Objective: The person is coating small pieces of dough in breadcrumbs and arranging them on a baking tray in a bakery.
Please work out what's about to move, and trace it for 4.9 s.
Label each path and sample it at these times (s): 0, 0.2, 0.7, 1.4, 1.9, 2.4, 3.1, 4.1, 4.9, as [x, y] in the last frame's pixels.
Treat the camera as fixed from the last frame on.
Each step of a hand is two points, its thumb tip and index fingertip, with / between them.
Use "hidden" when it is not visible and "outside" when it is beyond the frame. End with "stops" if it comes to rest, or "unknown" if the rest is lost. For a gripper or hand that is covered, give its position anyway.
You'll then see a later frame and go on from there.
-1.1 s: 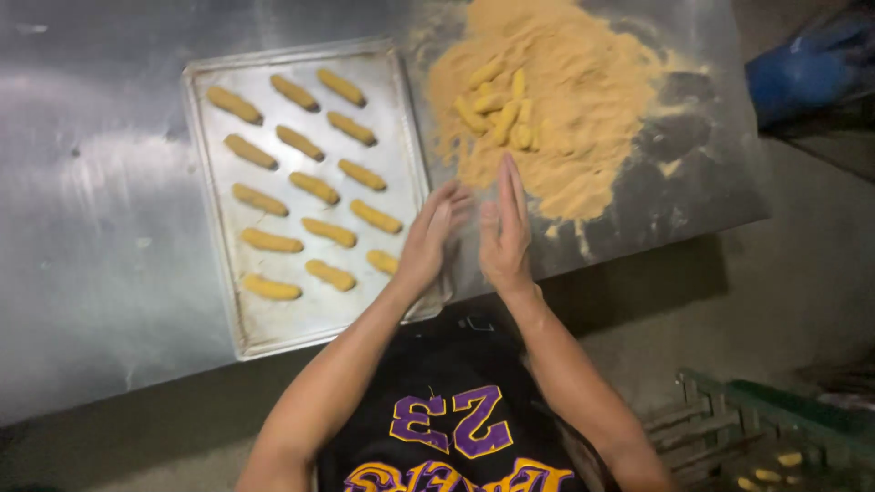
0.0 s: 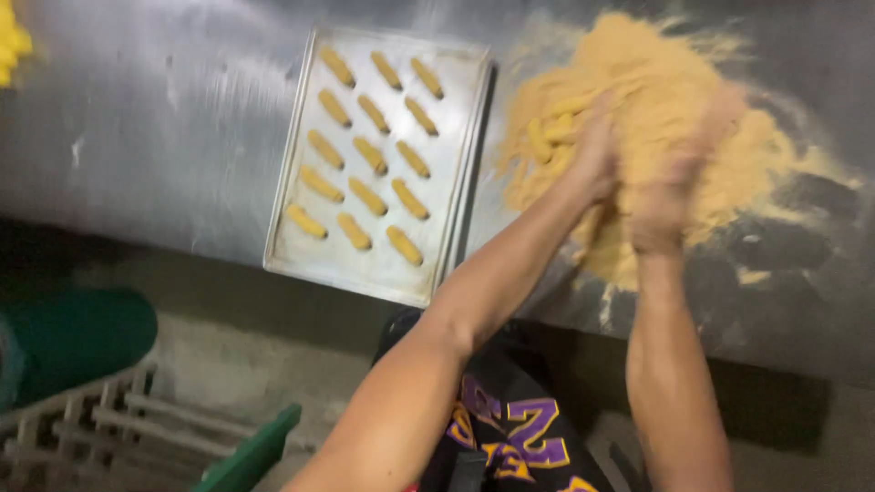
left hand: [626, 87]/[651, 89] [519, 67]/[550, 50] [324, 203]/[307, 153] [309, 139]/[295, 96] [333, 107]/[317, 62] [342, 63]/[327, 18] [267, 122]/[299, 101] [258, 69]/[278, 42] [238, 228]/[240, 216]
right hand: [707, 138]/[730, 103] [610, 134]/[642, 105] [354, 214]/[369, 172] [314, 135]/[324, 95] [350, 107]/[365, 69] [374, 77]/[392, 40] [343, 47]/[370, 3] [330, 91]/[363, 51] [401, 297]/[411, 303]

